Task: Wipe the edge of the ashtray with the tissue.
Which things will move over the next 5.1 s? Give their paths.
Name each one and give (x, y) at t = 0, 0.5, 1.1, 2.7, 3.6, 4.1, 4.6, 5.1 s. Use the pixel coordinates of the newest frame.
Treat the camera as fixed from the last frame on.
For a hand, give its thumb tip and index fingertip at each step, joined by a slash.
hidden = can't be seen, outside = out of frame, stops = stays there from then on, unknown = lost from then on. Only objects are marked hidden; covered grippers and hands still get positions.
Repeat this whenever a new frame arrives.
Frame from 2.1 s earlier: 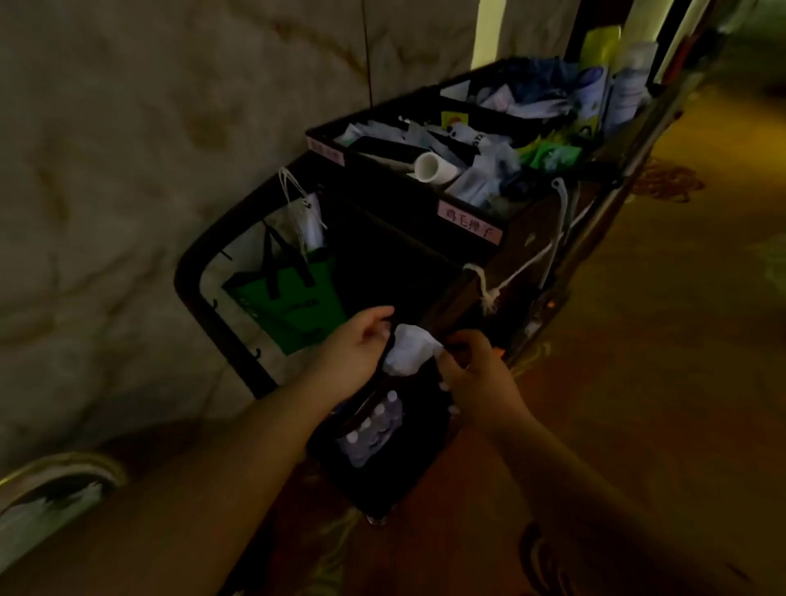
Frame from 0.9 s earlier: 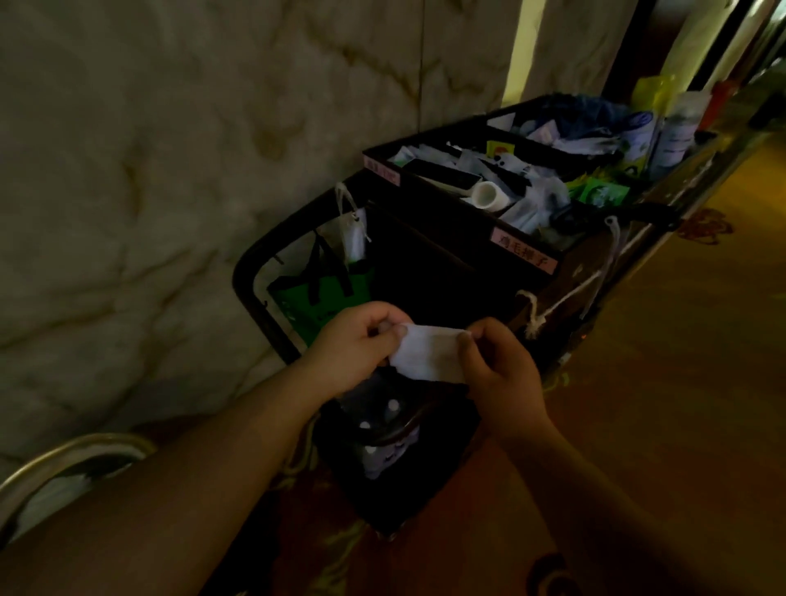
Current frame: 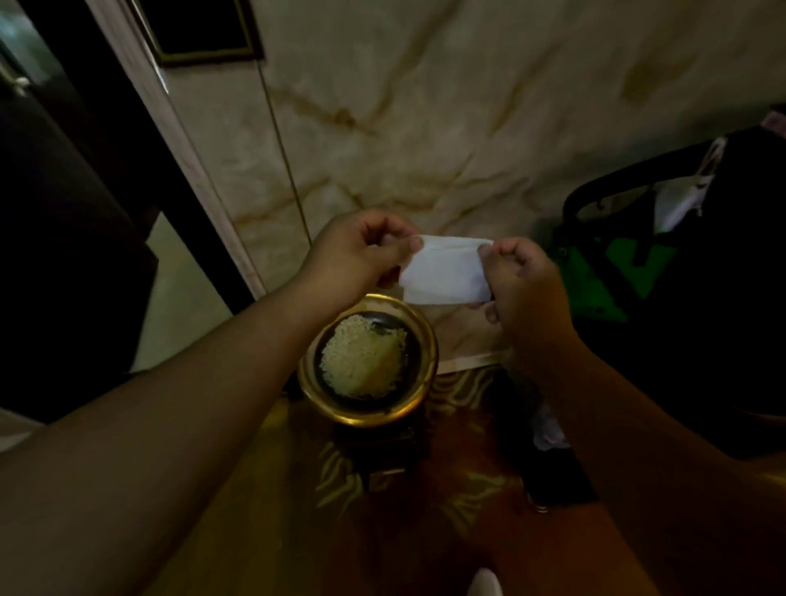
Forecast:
white tissue: (446, 270) (437, 300) (435, 335) (422, 383) (384, 409) (380, 413) (340, 418) (313, 407)
left hand: (414, 245)/(417, 242) (419, 286)/(419, 289) (423, 316)/(423, 317) (265, 376)/(261, 379) (293, 414)/(287, 419) (298, 427)/(295, 429) (301, 433)/(300, 431) (286, 400)/(294, 368)
right hand: (485, 240)/(481, 249) (460, 281)/(461, 287) (450, 331)/(448, 336) (424, 364)/(437, 383) (392, 401)/(393, 415) (386, 409)/(389, 407) (344, 417)/(347, 411) (316, 405)/(324, 398)

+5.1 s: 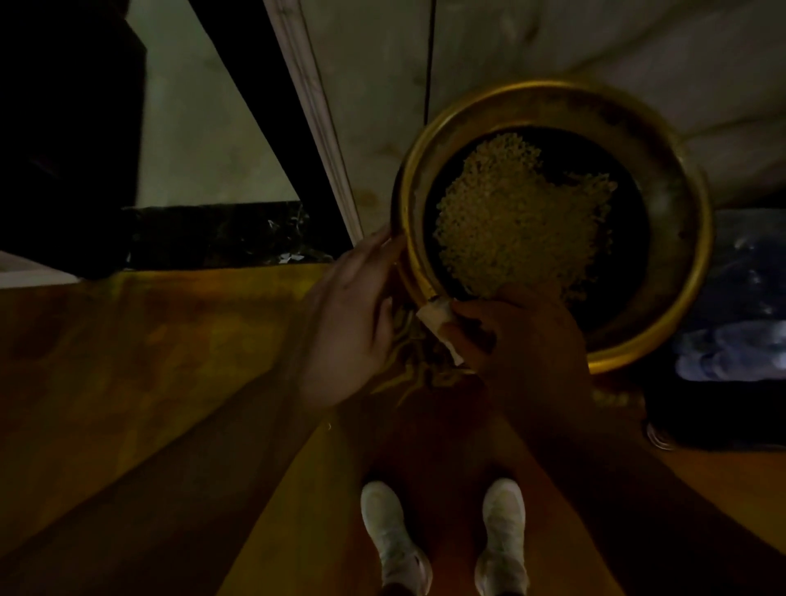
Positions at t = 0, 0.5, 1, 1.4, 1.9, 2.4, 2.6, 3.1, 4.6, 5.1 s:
white tissue: (437, 322) (406, 275) (397, 250) (397, 252) (453, 333) (577, 363) (615, 347) (590, 352) (391, 221) hidden
left hand: (381, 300)/(400, 234) (357, 308)/(355, 237) (358, 320)/(356, 258) (361, 331)/(369, 279) (375, 342)/(388, 301) (403, 341)/(411, 322) (409, 342)/(418, 324) (423, 354)/(433, 337) (393, 272)/(398, 242) (399, 288)/(398, 247)
right hand: (446, 319)/(457, 303) (405, 264)/(421, 261) (397, 233)/(414, 227) (397, 240)/(413, 234) (482, 337)/(485, 323) (623, 350)/(599, 342) (656, 344)/(614, 330) (607, 373)/(592, 356) (392, 232)/(396, 236) unknown

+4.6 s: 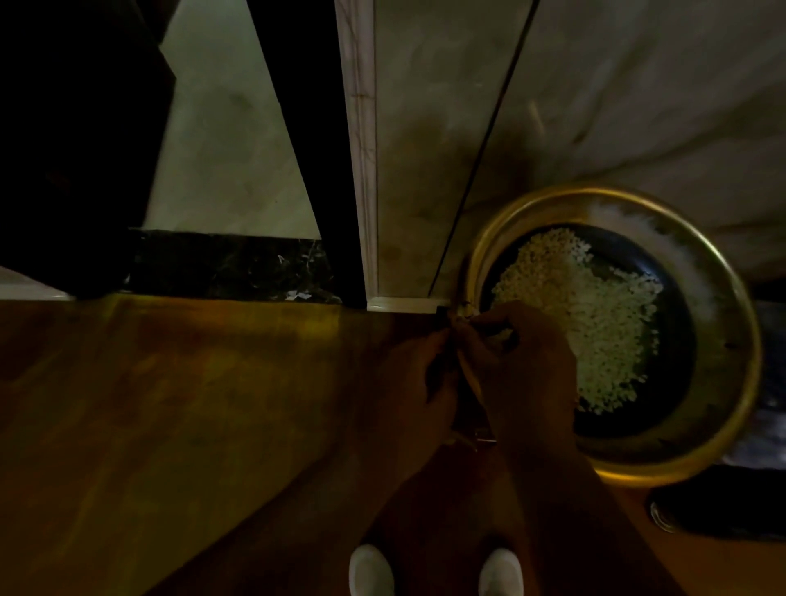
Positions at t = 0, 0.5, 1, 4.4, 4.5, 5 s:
white tissue: (463, 313) hidden hidden (672, 501) (657, 487) (586, 471)
left hand: (458, 363)/(464, 332) (465, 382)/(464, 338) (457, 373)/(495, 341) (539, 468)/(530, 414) (538, 466)/(531, 412) (547, 487)/(536, 417)

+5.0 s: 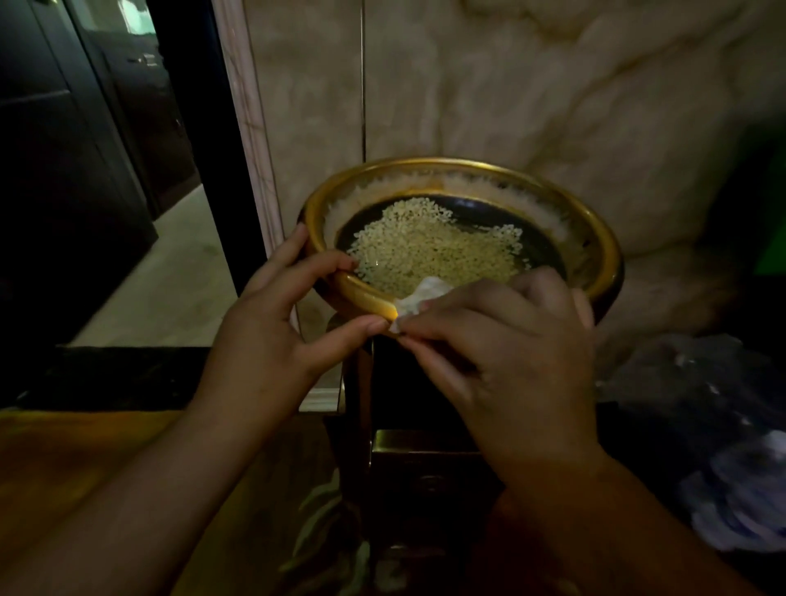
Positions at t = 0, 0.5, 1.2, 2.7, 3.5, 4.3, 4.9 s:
white tissue: (420, 299) (523, 311) (605, 238) (606, 218) (580, 291) (432, 303) (385, 303)
left hand: (380, 336)/(362, 260) (381, 335)/(363, 261) (375, 334)/(358, 261) (380, 342)/(367, 262) (380, 340)/(367, 262) (374, 329)/(363, 263) (311, 272)/(362, 254)
right hand: (406, 335)/(403, 319) (513, 357)/(506, 332) (628, 253)/(610, 239) (627, 215)/(601, 214) (594, 314)/(585, 296) (417, 332)/(413, 313) (387, 334)/(381, 314)

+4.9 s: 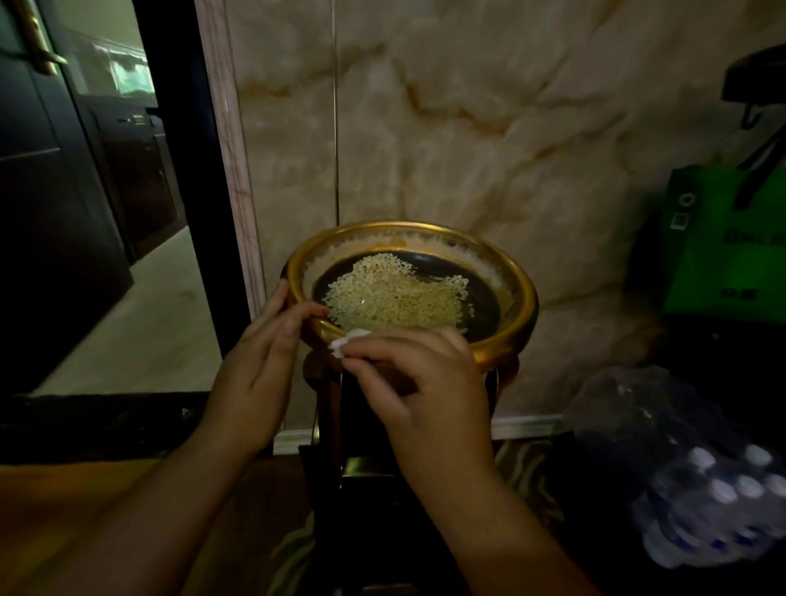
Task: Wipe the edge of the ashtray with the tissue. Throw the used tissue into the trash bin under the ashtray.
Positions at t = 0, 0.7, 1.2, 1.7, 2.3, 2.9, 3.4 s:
white tissue: (348, 340) (402, 435) (400, 431) (406, 434) hidden hidden hidden
left hand: (293, 318)/(332, 304) (343, 361)/(332, 305) (362, 467)/(360, 440) (410, 440)/(411, 426) (410, 426)/(409, 411) (415, 422)/(400, 391) (419, 442)/(416, 438)
right hand: (349, 363)/(344, 348) (406, 448)/(403, 441) (409, 439)/(408, 433) (417, 437)/(413, 428) (420, 418)/(416, 407) (420, 418)/(422, 409) (423, 440)/(422, 432)

